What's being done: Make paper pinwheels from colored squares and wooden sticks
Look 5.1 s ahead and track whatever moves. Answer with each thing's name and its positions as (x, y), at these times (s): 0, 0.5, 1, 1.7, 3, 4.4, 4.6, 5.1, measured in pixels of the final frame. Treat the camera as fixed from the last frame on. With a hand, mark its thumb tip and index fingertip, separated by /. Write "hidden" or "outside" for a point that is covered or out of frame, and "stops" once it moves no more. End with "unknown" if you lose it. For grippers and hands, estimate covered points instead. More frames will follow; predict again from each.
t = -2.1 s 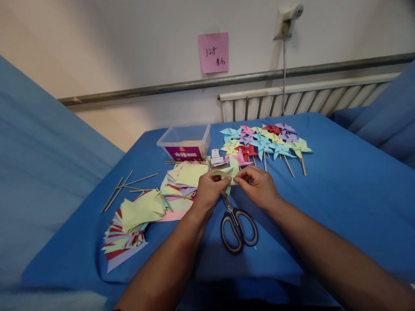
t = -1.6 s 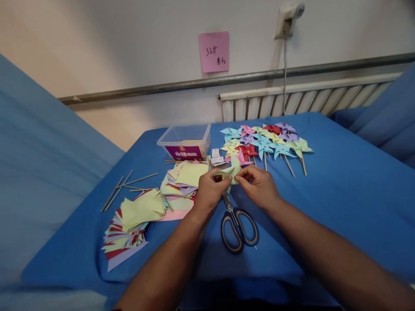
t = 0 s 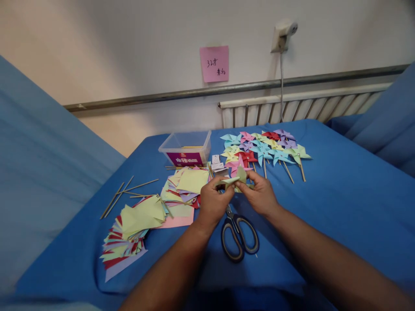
pale green paper pinwheel: (237, 178) (236, 179) (239, 175) (243, 176) (203, 169) (195, 168) (195, 168) (192, 165)
left hand: (235, 186)/(233, 182) (237, 183)/(231, 183) (235, 183)/(225, 170) (238, 190)/(244, 178) (204, 169)/(201, 169) (197, 167)/(193, 168) stops
right hand: (237, 183)/(236, 181) (234, 182)/(234, 180) (238, 177)/(237, 173) (239, 177)/(239, 173) (219, 192)/(218, 191) (211, 182)/(211, 181) (211, 182)/(211, 181) (221, 207)/(216, 199)

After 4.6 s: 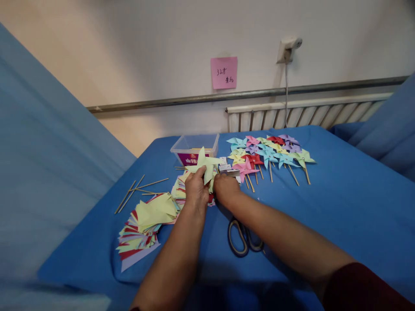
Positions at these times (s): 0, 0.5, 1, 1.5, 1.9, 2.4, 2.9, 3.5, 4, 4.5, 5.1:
pale green paper pinwheel: (206, 167) (203, 164) (224, 169) (225, 172) (229, 171) (231, 171) stops
thin wooden stick: hidden (225, 200) (236, 212) (242, 205) (238, 203) (236, 200) stops
left hand: (207, 167)/(203, 167) (206, 165)/(203, 166) (226, 170)/(222, 173) (228, 173)/(224, 172) (232, 176)/(226, 175) (233, 176)/(228, 178) stops
right hand: (219, 181)/(218, 180) (229, 205)/(224, 197) (225, 194)/(228, 194) (234, 180)/(235, 184) (234, 181)/(234, 186) stops

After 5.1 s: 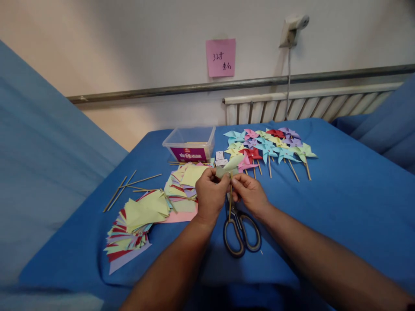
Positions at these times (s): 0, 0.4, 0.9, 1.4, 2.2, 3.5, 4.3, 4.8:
left hand: (228, 175)/(224, 177) (228, 175)/(225, 177) (227, 176)/(225, 177) (227, 176)/(225, 176) (227, 176)/(226, 176) (233, 175)/(227, 173) (215, 164)/(213, 160) (226, 168)/(223, 168)

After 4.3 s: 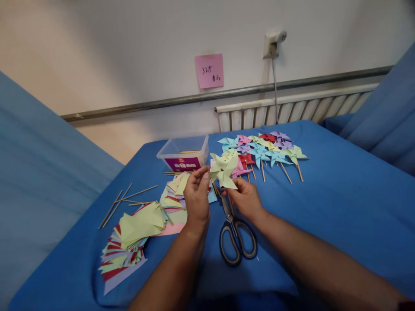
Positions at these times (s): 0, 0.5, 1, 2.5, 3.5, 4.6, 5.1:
pale green paper pinwheel: (224, 169) (219, 174) (217, 178) (228, 185) (232, 181) (231, 182) (226, 186)
thin wooden stick: (230, 202) (225, 203) (220, 209) (218, 217) (231, 216) (227, 218) (215, 214)
left hand: (208, 174)/(207, 169) (219, 176)/(217, 176) (217, 177)/(213, 178) (229, 184)/(227, 181) (228, 185)/(232, 185) (233, 184)/(232, 182) (229, 184)/(227, 181)
right hand: (224, 185)/(226, 190) (220, 189)/(222, 194) (221, 190)/(222, 195) (239, 171)/(234, 180) (232, 179)/(233, 178) (232, 181)/(231, 178) (225, 185)/(230, 185)

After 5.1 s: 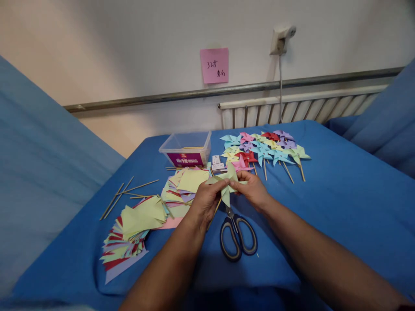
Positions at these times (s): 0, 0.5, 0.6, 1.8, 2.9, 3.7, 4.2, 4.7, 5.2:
pale green paper pinwheel: (228, 182) (227, 182) (223, 178) (219, 176) (233, 178) (223, 178) (215, 174) (220, 172) (254, 159)
thin wooden stick: (216, 210) (216, 210) (216, 208) (223, 206) (232, 210) (221, 206) (223, 201) (227, 201) (257, 182)
left hand: (231, 181)/(229, 177) (231, 181)/(228, 177) (225, 178)/(223, 174) (219, 175)/(215, 175) (228, 179)/(230, 180) (223, 176)/(221, 175) (216, 174)/(211, 176) (221, 174)/(216, 174) (226, 176)/(224, 175)
right hand: (227, 181)/(232, 182) (228, 181)/(232, 182) (227, 183)/(230, 182) (223, 191)/(226, 189) (232, 179)/(231, 175) (236, 172)/(230, 184) (215, 199)/(223, 199) (221, 194)/(224, 198) (256, 175)/(257, 180)

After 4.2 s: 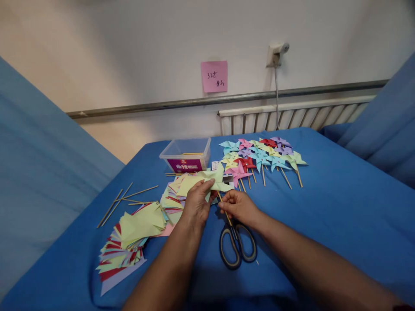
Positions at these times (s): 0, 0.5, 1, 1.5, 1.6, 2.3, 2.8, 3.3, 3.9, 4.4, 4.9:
pale green paper pinwheel: (216, 180) (221, 178) (254, 164) (254, 171) stops
thin wooden stick: (224, 206) (228, 206) (257, 188) (258, 190) (258, 190) (258, 190) (258, 190) (258, 190) (258, 190) (258, 190) hidden
pale yellow slit paper square: (187, 185) (187, 185) (187, 185) (187, 185) (187, 185) (187, 185) (187, 185) (198, 185) (194, 187) (224, 162) (234, 174)
left hand: (216, 180)/(211, 181) (221, 179)/(216, 180) (226, 182)/(224, 180) (226, 184)/(225, 182) (226, 184)/(225, 182) (194, 189)/(193, 186) (199, 191)/(194, 190) (200, 189)/(197, 193) (184, 186)/(184, 190) (206, 174)/(208, 172) (212, 174)/(216, 170)
right hand: (216, 205)/(224, 204) (221, 200)/(225, 204) (255, 180)/(256, 186) (257, 184)/(256, 188) (257, 184)/(256, 189) (231, 182)/(232, 189) (226, 190)/(227, 196) (219, 199)/(220, 203) (219, 200)/(220, 205) (241, 172)/(223, 185) (235, 177)/(234, 173)

